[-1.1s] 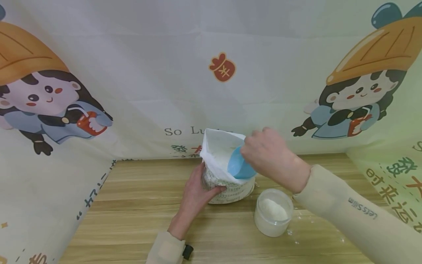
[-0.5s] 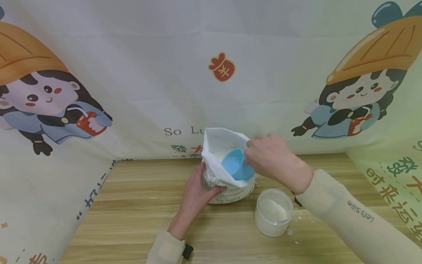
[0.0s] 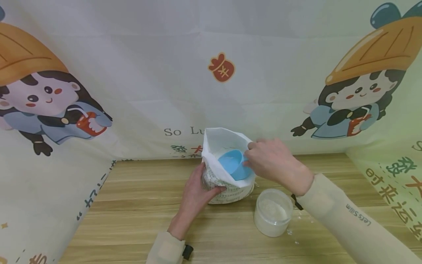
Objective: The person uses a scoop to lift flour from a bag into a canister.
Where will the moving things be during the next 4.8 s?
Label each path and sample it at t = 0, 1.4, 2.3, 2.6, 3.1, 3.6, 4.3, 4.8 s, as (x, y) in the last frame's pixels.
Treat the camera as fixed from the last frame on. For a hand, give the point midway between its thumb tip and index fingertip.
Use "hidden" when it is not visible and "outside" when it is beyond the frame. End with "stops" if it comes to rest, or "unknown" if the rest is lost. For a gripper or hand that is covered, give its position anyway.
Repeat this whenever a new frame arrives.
blue plastic scoop: (237, 164) (236, 160) (240, 155) (240, 153) (243, 150) (252, 151) (271, 154) (292, 160)
right hand: (240, 162) (242, 162) (248, 159) (249, 158) (254, 156) (263, 158) (282, 160) (301, 165)

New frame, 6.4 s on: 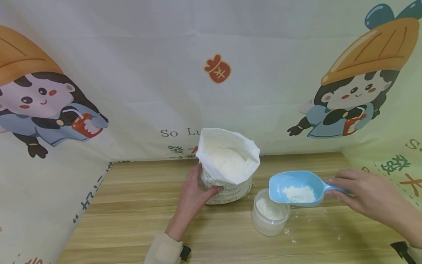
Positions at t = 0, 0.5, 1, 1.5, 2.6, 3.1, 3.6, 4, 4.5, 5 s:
blue plastic scoop: (303, 188) (297, 190) (295, 192) (292, 193) (288, 190) (289, 190) (292, 191) (297, 188) (300, 183) (293, 168)
right hand: (310, 186) (306, 187) (301, 186) (296, 187) (299, 182) (299, 182) (299, 185) (308, 186) (313, 183) (304, 170)

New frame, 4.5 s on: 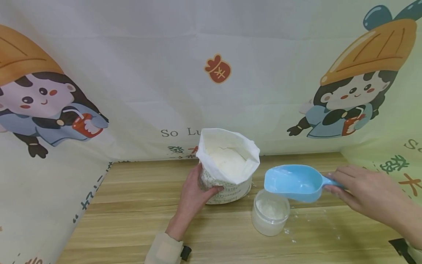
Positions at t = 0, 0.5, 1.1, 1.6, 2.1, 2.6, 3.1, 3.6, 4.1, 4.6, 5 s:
blue plastic scoop: (299, 183) (293, 168) (278, 156) (266, 155) (258, 154) (250, 157) (245, 160) (243, 165) (240, 166) (237, 167) (236, 167)
right hand: (312, 182) (303, 170) (292, 157) (278, 150) (268, 150) (262, 147) (253, 147) (244, 148) (238, 148) (235, 151) (235, 152)

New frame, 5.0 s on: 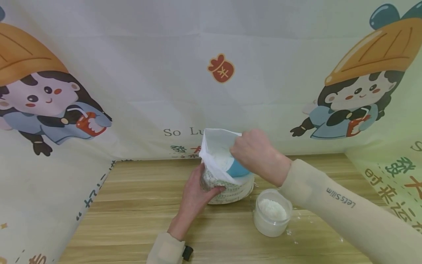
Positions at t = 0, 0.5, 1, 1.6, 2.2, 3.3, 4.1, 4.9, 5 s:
blue plastic scoop: (238, 167) (237, 164) (236, 160) (232, 159) (232, 153) (238, 150) (245, 148) (257, 147) (261, 147)
right hand: (238, 152) (239, 154) (243, 154) (236, 156) (239, 151) (249, 153) (257, 153) (270, 152) (273, 152)

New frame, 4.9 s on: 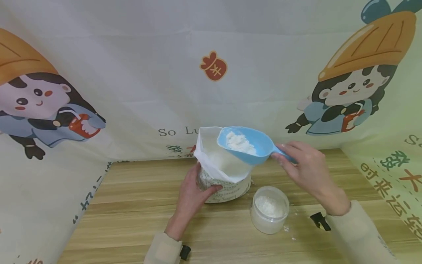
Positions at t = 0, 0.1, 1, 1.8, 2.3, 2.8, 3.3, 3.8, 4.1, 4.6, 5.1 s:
blue plastic scoop: (252, 145) (256, 145) (289, 153) (299, 174) (300, 184) (297, 188) (296, 191) (294, 191) (293, 191) (290, 190) (289, 188)
right hand: (265, 150) (268, 150) (299, 156) (308, 173) (309, 180) (306, 183) (303, 182) (295, 180) (295, 181) (293, 181) (297, 177)

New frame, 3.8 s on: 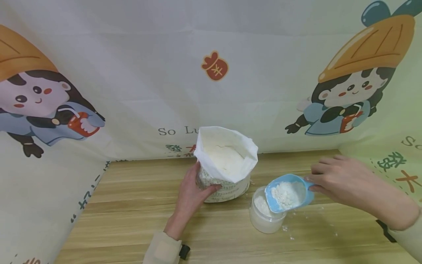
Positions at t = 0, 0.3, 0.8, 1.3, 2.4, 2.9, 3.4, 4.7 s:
blue plastic scoop: (293, 191) (292, 191) (289, 190) (288, 188) (287, 190) (290, 191) (299, 189) (306, 191)
right hand: (294, 180) (294, 181) (293, 181) (296, 177) (299, 179) (293, 183) (307, 189) (308, 195)

